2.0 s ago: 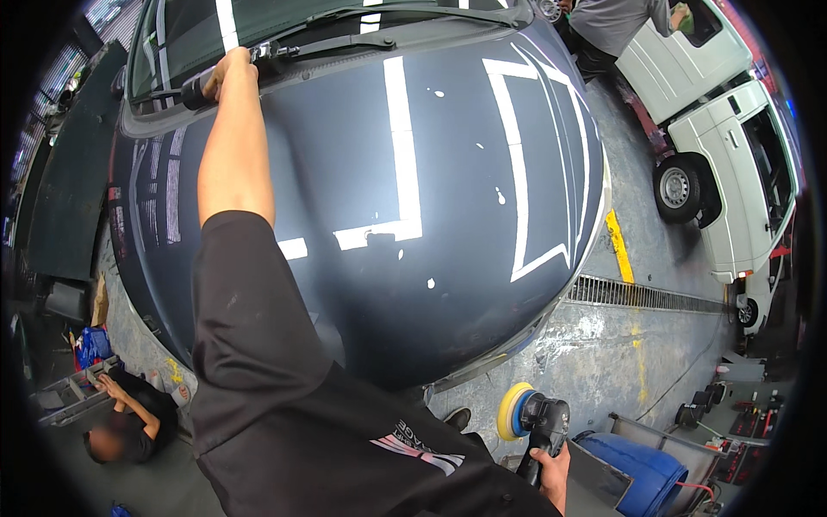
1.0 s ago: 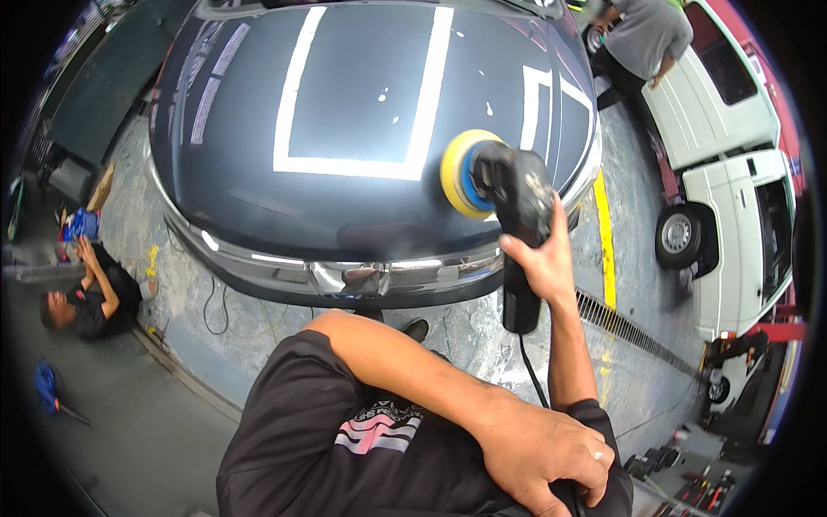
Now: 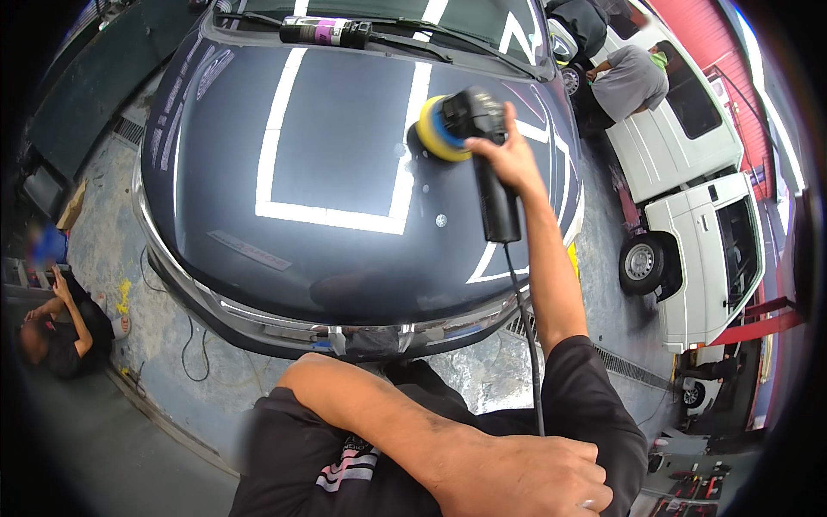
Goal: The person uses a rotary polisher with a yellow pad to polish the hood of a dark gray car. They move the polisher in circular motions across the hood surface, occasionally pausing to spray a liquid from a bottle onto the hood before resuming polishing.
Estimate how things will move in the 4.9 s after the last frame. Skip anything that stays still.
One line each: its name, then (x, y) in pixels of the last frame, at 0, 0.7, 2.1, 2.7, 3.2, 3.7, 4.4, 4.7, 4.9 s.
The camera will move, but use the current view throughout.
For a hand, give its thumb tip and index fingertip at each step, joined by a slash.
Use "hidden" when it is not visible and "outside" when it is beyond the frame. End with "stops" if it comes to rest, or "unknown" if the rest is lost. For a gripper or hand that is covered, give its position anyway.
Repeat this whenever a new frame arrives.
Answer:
black rotary polisher with yellow pad: (478, 140) (455, 78) (499, 253) (385, 308) (476, 309) (490, 331) (502, 312) (419, 334) (420, 333)
left hand: outside (610, 476)/(644, 437) (596, 443)/(617, 425) (393, 317)/(354, 282) (502, 156)/(489, 130) (648, 336)/(664, 320) (500, 382)/(505, 361) (427, 344)/(419, 312) (431, 335)/(420, 307)
right hand: (471, 145)/(512, 106) (445, 76)/(479, 44) (500, 284)/(531, 227) (402, 360)/(411, 293) (481, 359)/(504, 301) (497, 361)/(500, 310) (492, 352)/(535, 307) (424, 378)/(446, 328) (424, 370)/(439, 325)

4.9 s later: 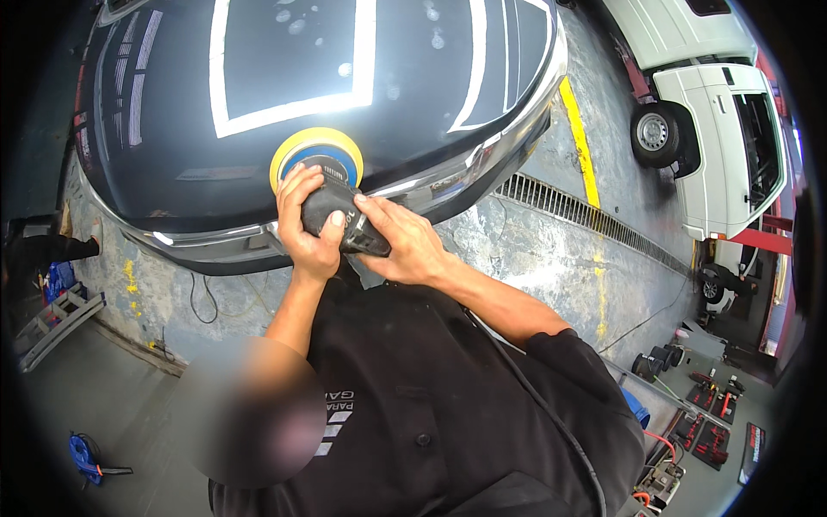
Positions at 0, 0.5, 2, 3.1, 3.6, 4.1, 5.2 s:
black rotary polisher with yellow pad: (336, 211) (507, 159) (282, 186) outside outside (269, 49) (472, 100)
left hand: (342, 210)/(323, 178) (543, 183)/(540, 165) (230, 148)/(232, 135) outside (296, 87)/(290, 64) (381, 211)/(353, 167) (452, 210)/(422, 165)
right hand: (367, 256)/(360, 196) (491, 222)/(529, 172) (340, 267)/(336, 193) (400, 1)/(392, 8) outside (288, 86)/(301, 70) (507, 160)/(491, 130)

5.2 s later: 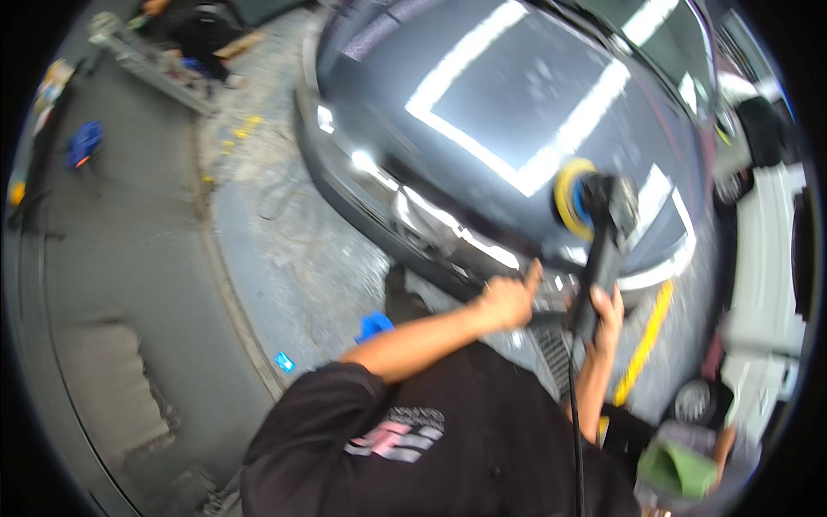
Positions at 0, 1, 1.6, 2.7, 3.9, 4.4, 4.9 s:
black rotary polisher with yellow pad: (602, 233) (576, 259) (493, 220) (533, 232) (479, 215) (412, 224) (448, 246)
left hand: (520, 308)/(529, 259) (549, 274)/(548, 252) (525, 202)/(527, 180) (514, 234)/(512, 208) (442, 192)/(441, 181) (386, 188)/(397, 192) (432, 219)/(433, 218)
right hand: (595, 289)/(597, 267) (542, 298)/(559, 282) (494, 259)/(509, 238) (509, 311)/(530, 288) (477, 294)/(502, 261) (444, 286)/(462, 247) (474, 310)/(491, 271)

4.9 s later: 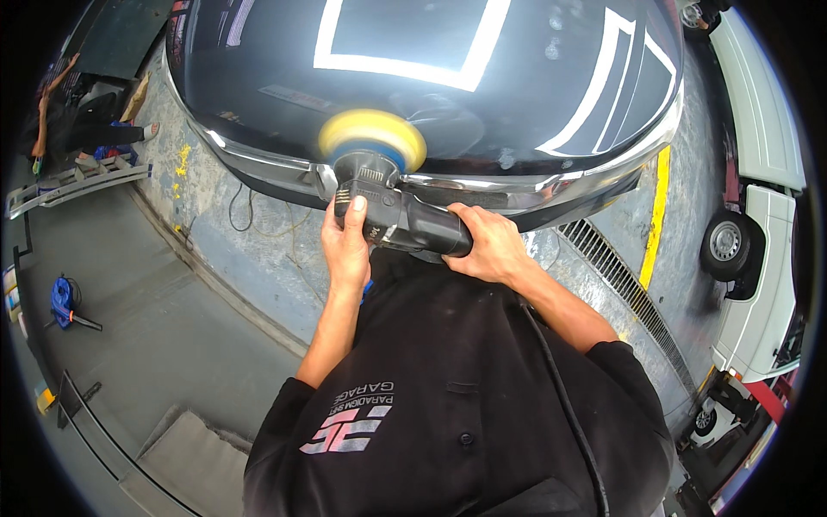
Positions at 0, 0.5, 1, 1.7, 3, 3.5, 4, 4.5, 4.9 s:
black rotary polisher with yellow pad: (390, 207) (480, 203) (563, 179) (584, 186) (343, 157) (400, 148) (553, 188) (610, 179) (549, 147)
left hand: (353, 196)/(360, 186) (499, 210)/(441, 182) (604, 216)/(533, 173) (525, 211)/(507, 160) (308, 122)/(301, 95) (380, 83)/(375, 55) (594, 147)/(595, 115) (657, 150)/(657, 126) (600, 91)/(599, 74)
right hand: (451, 255)/(453, 207) (524, 254)/(527, 208) (576, 256)/(578, 214) (567, 265)/(574, 239) (365, 245)/(387, 182) (407, 243)/(433, 167) (522, 258)/(539, 212) (588, 232)/(581, 215) (528, 210)/(531, 187)

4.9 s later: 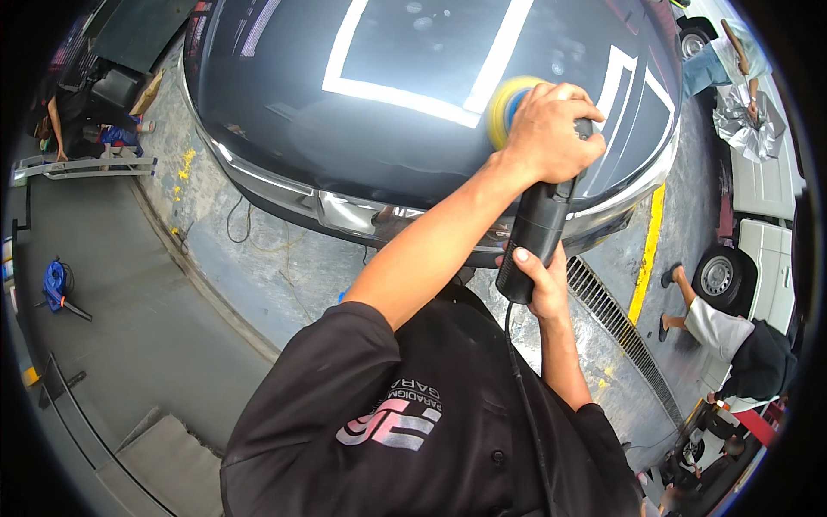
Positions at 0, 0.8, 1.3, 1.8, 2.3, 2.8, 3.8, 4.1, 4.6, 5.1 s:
black rotary polisher with yellow pad: (543, 191) (361, 137) (314, 95) (439, 94) (588, 148) (614, 133) (353, 29) (372, 7) (512, 37) (607, 82)
left hand: (596, 139)/(597, 121) (366, 73)/(373, 53) (293, 25)/(300, 13) (438, 16)/(445, 4) (612, 89)/(623, 82) (659, 90)/(659, 88) outside outside outside (642, 35)/(641, 36)
right hand: (519, 249)/(524, 228) (342, 225)/(380, 178) (302, 163)/(357, 110) (420, 190)/(475, 117) (567, 212)/(596, 177) (612, 171)/(616, 155) (336, 91)/(395, 37) (359, 41)/(407, 6) (506, 63)/(532, 49) (611, 111)/(621, 99)

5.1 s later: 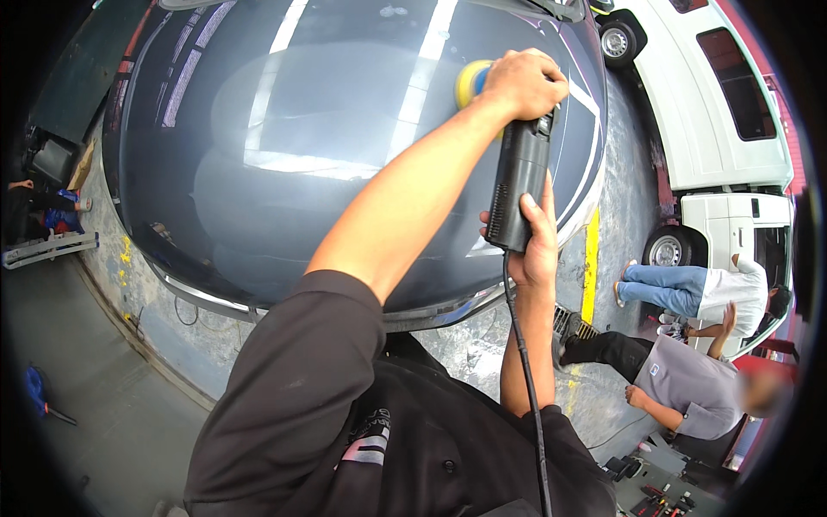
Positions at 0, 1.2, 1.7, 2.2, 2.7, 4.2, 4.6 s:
black rotary polisher with yellow pad: (521, 153) (314, 88) (285, 42) (439, 69) (522, 59) (314, 12) (292, 30)
left hand: (562, 86)/(561, 83) (311, 3)/outside outside outside (551, 11)/(545, 12) outside outside
right hand: (524, 198)/(538, 165) (301, 129)/(345, 87) (267, 67)/(310, 33) (434, 96)/(463, 77) (533, 77)/(535, 66) (298, 20)/(318, 5) (266, 39)/(303, 21)

